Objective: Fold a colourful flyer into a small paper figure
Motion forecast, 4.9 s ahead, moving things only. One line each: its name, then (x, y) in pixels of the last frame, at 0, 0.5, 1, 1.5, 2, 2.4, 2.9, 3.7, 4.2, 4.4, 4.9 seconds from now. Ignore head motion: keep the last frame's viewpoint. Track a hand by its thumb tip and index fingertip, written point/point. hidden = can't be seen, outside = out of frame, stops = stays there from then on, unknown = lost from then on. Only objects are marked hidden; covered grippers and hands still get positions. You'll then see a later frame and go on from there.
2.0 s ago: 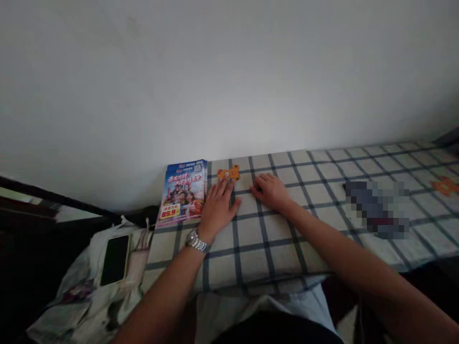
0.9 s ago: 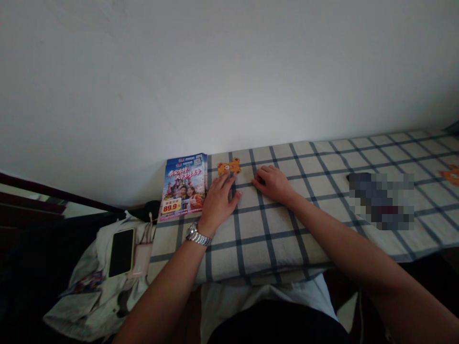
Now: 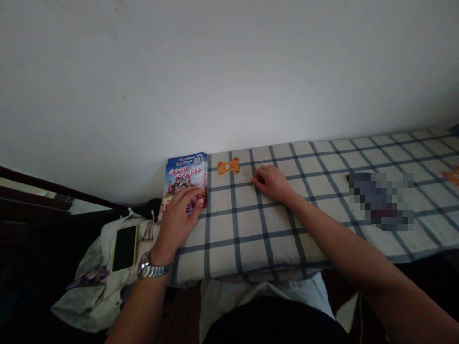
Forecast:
colourful printed flyer: (184, 185) (185, 185) (185, 184) (195, 183) (240, 191) (246, 189) (250, 189) stops
left hand: (202, 200)/(204, 192) (194, 211)/(194, 194) (189, 209)/(194, 196) (197, 205)/(198, 202) (243, 220)/(245, 215) (252, 221)/(254, 209) (245, 184)/(248, 173) (245, 185)/(245, 170) stops
right hand: (253, 180)/(258, 182) (253, 180)/(258, 182) (253, 180)/(258, 182) (254, 177)/(259, 180) (262, 166)/(265, 172) (256, 182)/(252, 166) (256, 188)/(251, 172) (254, 187)/(249, 170) (251, 190)/(247, 170) (251, 190)/(247, 169) (254, 188)/(252, 165)

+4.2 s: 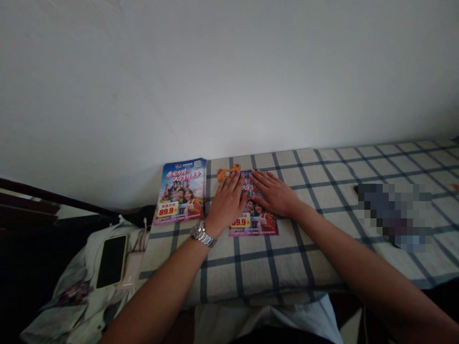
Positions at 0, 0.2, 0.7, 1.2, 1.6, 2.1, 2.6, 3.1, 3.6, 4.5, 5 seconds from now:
colourful printed flyer: (252, 203) (253, 203) (252, 201) (252, 201) (251, 201) (253, 194) (253, 192) (254, 189) (254, 188) (254, 183) (252, 187)
left hand: (247, 194)/(246, 176) (246, 194)/(246, 176) (246, 194)/(246, 175) (248, 193)/(245, 176) (249, 193)/(247, 175) (252, 198)/(250, 180) (246, 196)/(252, 182) (251, 197)/(248, 177) (251, 197)/(249, 177) (247, 194)/(243, 178) (250, 217)/(252, 190)
right hand: (252, 199)/(248, 177) (252, 199)/(248, 176) (256, 196)/(253, 172) (255, 195)/(254, 172) (255, 199)/(249, 177) (260, 189)/(258, 174) (256, 195)/(253, 174) (257, 195)/(251, 176) (259, 193)/(255, 173) (262, 196)/(256, 176) (265, 199)/(256, 180)

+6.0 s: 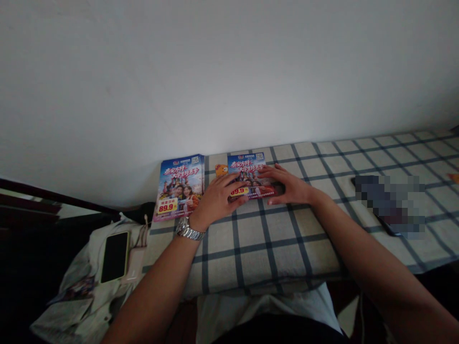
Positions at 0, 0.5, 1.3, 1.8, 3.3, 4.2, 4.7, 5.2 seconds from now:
colourful printed flyer: (249, 178) (250, 177) (251, 189) (251, 191) stops
left hand: (247, 198)/(248, 184) (244, 193)/(243, 182) (239, 186)/(242, 180) (240, 188)/(243, 179) (238, 186)/(236, 180) stops
right hand: (267, 205)/(257, 179) (267, 190)/(260, 181) (262, 185)/(262, 178) (261, 187)/(258, 174) (261, 184)/(263, 179) stops

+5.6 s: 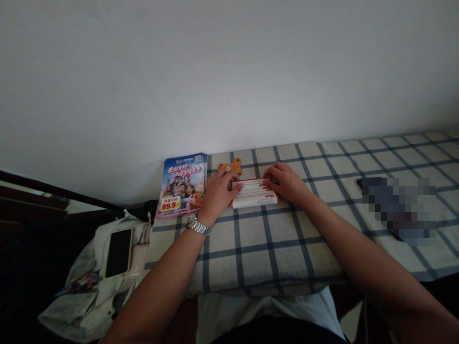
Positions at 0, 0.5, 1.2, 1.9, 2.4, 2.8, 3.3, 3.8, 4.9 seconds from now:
left hand: (240, 185)/(239, 181) (240, 185)/(239, 181) (241, 185)/(240, 183) (243, 185)/(245, 184) (247, 193)/(250, 189) (247, 200)/(249, 191) stops
right hand: (266, 181)/(265, 179) (265, 181)/(265, 179) (265, 182)/(264, 182) (264, 183)/(261, 185) (265, 182)/(262, 185) (264, 182)/(260, 185) (263, 199)/(259, 187) (264, 205)/(257, 186) (265, 205)/(259, 187)

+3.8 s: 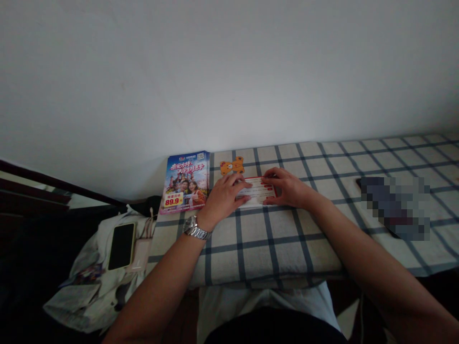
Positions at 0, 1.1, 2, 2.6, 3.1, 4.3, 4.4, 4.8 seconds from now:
left hand: (248, 197)/(251, 187) (249, 197)/(251, 186) (256, 203)/(251, 185) (257, 204)/(252, 185) (257, 204)/(251, 185) (243, 207)/(253, 189) (240, 207)/(253, 190) (236, 206)/(253, 190)
right hand: (265, 203)/(258, 184) (266, 203)/(260, 185) (266, 204)/(259, 184) (274, 205)/(263, 182) (272, 199)/(264, 184) (263, 205)/(263, 184) stops

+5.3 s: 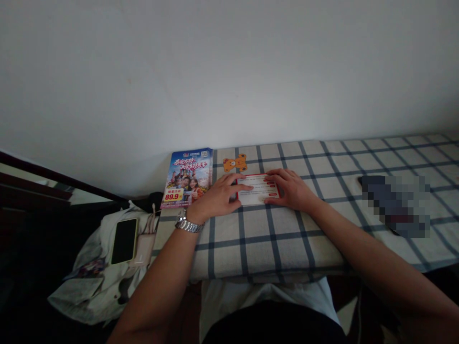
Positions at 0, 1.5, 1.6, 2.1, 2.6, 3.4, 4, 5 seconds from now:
colourful printed flyer: (258, 189) (256, 187) (256, 187) (255, 187) (256, 187) (256, 187) (251, 182) (251, 183)
left hand: (238, 200)/(254, 190) (264, 212)/(273, 200) (264, 212)/(273, 200) (264, 211)/(274, 199) (263, 211)/(272, 199) (264, 212)/(271, 196) (260, 202)/(265, 189) (257, 197)/(262, 192)
right hand: (266, 202)/(265, 181) (271, 187)/(269, 184) (271, 186)/(271, 186) (272, 182)/(271, 183) (269, 170)/(269, 172) (269, 169)/(270, 170) (266, 177)/(267, 177) (268, 192)/(271, 192)

